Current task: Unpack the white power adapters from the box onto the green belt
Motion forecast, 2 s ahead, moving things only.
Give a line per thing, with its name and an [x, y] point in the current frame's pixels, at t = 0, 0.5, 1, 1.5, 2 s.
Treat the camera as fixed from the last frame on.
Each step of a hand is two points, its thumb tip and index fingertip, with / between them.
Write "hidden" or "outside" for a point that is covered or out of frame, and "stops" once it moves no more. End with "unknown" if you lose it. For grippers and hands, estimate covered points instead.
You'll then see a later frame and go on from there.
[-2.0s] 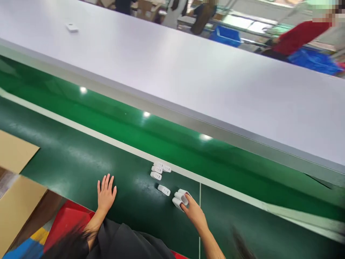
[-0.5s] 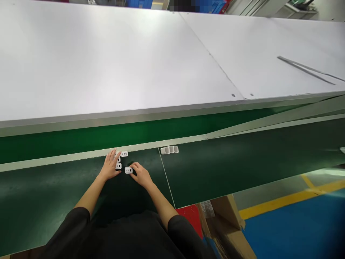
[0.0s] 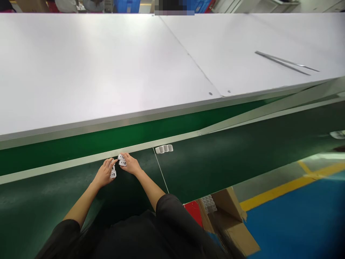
pair of white adapter shells: [122, 160] [173, 164] [176, 160] [177, 153] [173, 153]
cluster of white adapter shells: [113, 171] [159, 169] [168, 163] [168, 160] [163, 154]
left hand: [113, 175]/[117, 160] [169, 172]/[181, 160] [182, 164]/[196, 156] [182, 164]/[192, 156] [177, 151]/[184, 145]
right hand: [122, 166]/[120, 154] [180, 164]/[187, 157] [189, 158]/[196, 150] [193, 152]/[197, 143] [188, 156]/[194, 145]

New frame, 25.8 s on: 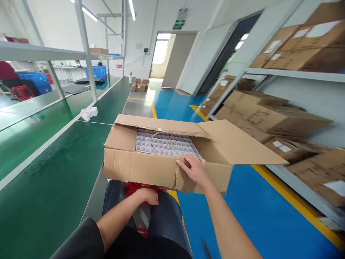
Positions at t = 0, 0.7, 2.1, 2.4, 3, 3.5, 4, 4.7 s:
open cardboard box of adapters: [167, 155] [170, 154] [151, 147] stops
red plastic stool: [141, 193] [115, 226] [115, 226] [115, 226] [115, 226] [115, 226] hidden hidden
row of white adapter shells: hidden hidden [125, 147] [126, 153] [131, 140] [78, 160] outside outside
left hand: [162, 207]/[159, 206] [140, 153]/[139, 149] [98, 156]/[94, 153] [98, 158]/[95, 159] [101, 156]/[98, 151] [74, 173]/[70, 164] outside outside
right hand: [177, 159]/[178, 160] [175, 151]/[177, 163] [126, 144]/[115, 142] [133, 159]/[115, 155] [137, 145]/[119, 134] [86, 166]/[59, 144] outside outside

